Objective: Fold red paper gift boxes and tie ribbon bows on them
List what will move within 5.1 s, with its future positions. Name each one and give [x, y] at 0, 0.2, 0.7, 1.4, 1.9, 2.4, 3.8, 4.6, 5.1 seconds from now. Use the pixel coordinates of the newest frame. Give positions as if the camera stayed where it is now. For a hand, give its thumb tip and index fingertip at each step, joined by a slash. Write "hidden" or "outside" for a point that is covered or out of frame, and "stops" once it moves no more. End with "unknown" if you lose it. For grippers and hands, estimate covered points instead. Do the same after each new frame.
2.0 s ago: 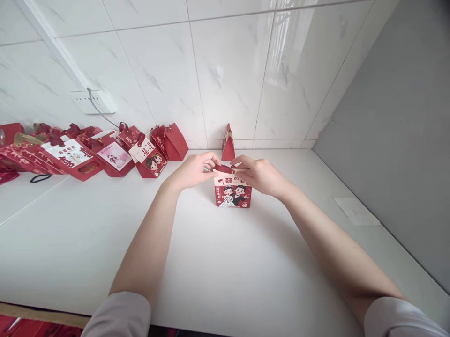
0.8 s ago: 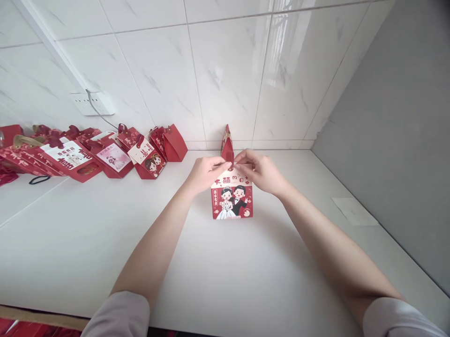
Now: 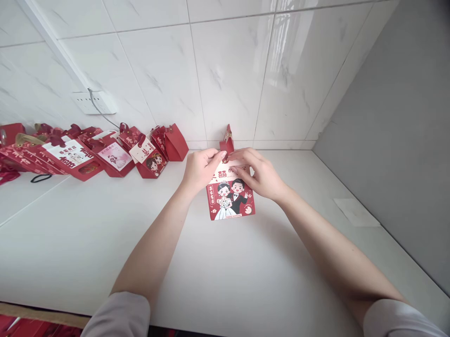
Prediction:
left hand: [225, 153]/[219, 167] [225, 153]/[219, 166] [230, 164]/[224, 176] [227, 177]/[231, 175] [224, 171]/[226, 173] [223, 170]/[227, 170] [230, 179]/[230, 177] [227, 170]/[231, 170] [231, 173]/[231, 167]
right hand: [237, 169]/[229, 162] [237, 169]/[229, 164] [237, 173]/[234, 173] [237, 175]/[232, 176] [232, 173]/[229, 174] [231, 176]/[229, 178] [234, 169]/[238, 166] stops

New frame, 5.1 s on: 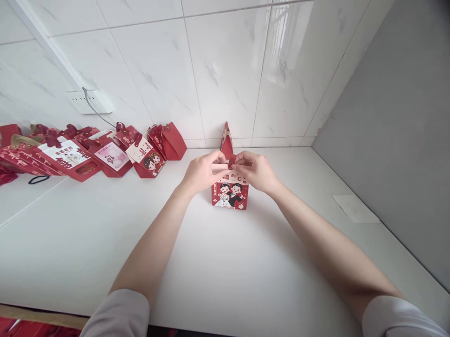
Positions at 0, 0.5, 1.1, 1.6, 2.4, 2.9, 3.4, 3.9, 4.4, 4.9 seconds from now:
left hand: [228, 171]/[228, 165] [228, 172]/[228, 174] [227, 176]/[225, 178] [226, 178]/[227, 178] [230, 171]/[227, 175] [233, 181]/[234, 176] [234, 182]/[229, 177] [230, 175]/[229, 177] [228, 173]/[227, 177] [236, 176]/[232, 179]
right hand: [234, 166]/[234, 166] [234, 170]/[231, 170] [233, 175]/[234, 176] [235, 175]/[232, 178] [239, 165]/[227, 165] [236, 169]/[224, 162] [240, 159]/[230, 164] [234, 175]/[238, 176] [232, 178]/[232, 175] [230, 170]/[233, 171]

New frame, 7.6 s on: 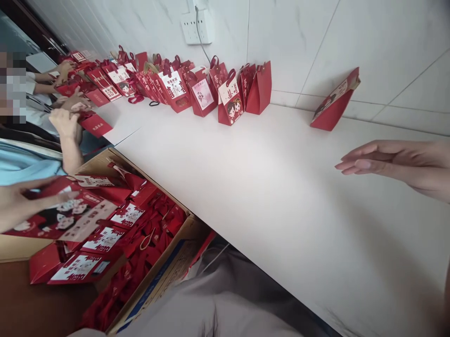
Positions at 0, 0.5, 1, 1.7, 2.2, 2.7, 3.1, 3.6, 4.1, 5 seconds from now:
plain red gift box with oval window: [259, 89] [259, 89] [259, 89] [259, 89] [259, 89] [259, 89] [259, 89] [258, 80] [259, 80] [300, 111]

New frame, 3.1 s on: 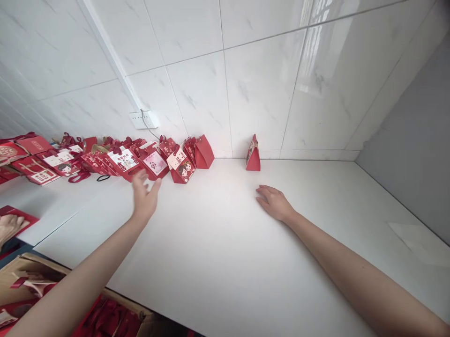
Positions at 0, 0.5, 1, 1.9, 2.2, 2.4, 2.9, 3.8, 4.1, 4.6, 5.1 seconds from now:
plain red gift box with oval window: [204, 153] [204, 150] [205, 149] [239, 167] [252, 176] [252, 176] [254, 177] [256, 181] [258, 182] stops
left hand: [160, 182]/[149, 171] [213, 161]/[198, 159] [210, 160]/[196, 158] [237, 174]/[234, 168] unknown
right hand: [259, 197]/[257, 191] [258, 195]/[255, 190] [257, 193]/[253, 188] [259, 187]/[263, 173] [263, 185]/[262, 174] [264, 184]/[263, 173] [262, 188]/[264, 174] [264, 185]/[263, 177] [263, 186]/[262, 177] stops

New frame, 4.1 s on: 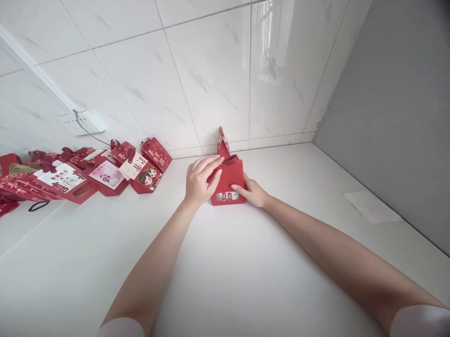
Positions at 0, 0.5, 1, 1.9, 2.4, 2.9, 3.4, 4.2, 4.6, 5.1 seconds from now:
plain red gift box with oval window: [226, 182] [226, 183] [225, 185] [226, 191] [226, 192] [225, 192] [226, 193] [224, 195] [224, 197] [228, 200]
left hand: [220, 171]/[223, 158] [220, 170]/[222, 159] [223, 172]/[221, 166] [220, 171]/[220, 179] [222, 175]/[221, 178] [222, 173]/[222, 178] [225, 176]/[225, 178] [218, 178]/[220, 176] [217, 180]/[218, 180] [228, 182]/[226, 186]
right hand: [233, 185]/[232, 175] [233, 187]/[232, 177] [232, 188]/[230, 178] [237, 184]/[225, 173] [236, 184]/[226, 174] [235, 187]/[226, 176] [236, 191]/[233, 177] [235, 183]/[230, 175] [233, 179]/[225, 175] [233, 181]/[221, 179]

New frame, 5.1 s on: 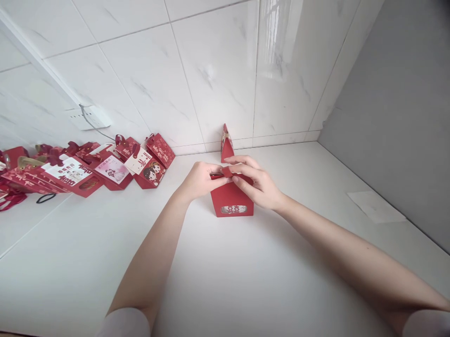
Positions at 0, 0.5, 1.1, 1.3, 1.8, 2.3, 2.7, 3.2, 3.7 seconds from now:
plain red gift box with oval window: [233, 196] [235, 198] [235, 197] [234, 185] [231, 173] [232, 173] [231, 170] stops
left hand: [233, 178]/[230, 182] [238, 179]/[234, 182] [239, 177]/[235, 175] [228, 168]/[220, 158] [219, 175]/[224, 168] stops
right hand: [238, 177]/[226, 174] [240, 170]/[230, 169] [238, 170]/[245, 159] [244, 171]/[249, 156] [243, 178]/[238, 165] [243, 177]/[239, 165] [247, 172]/[239, 166] stops

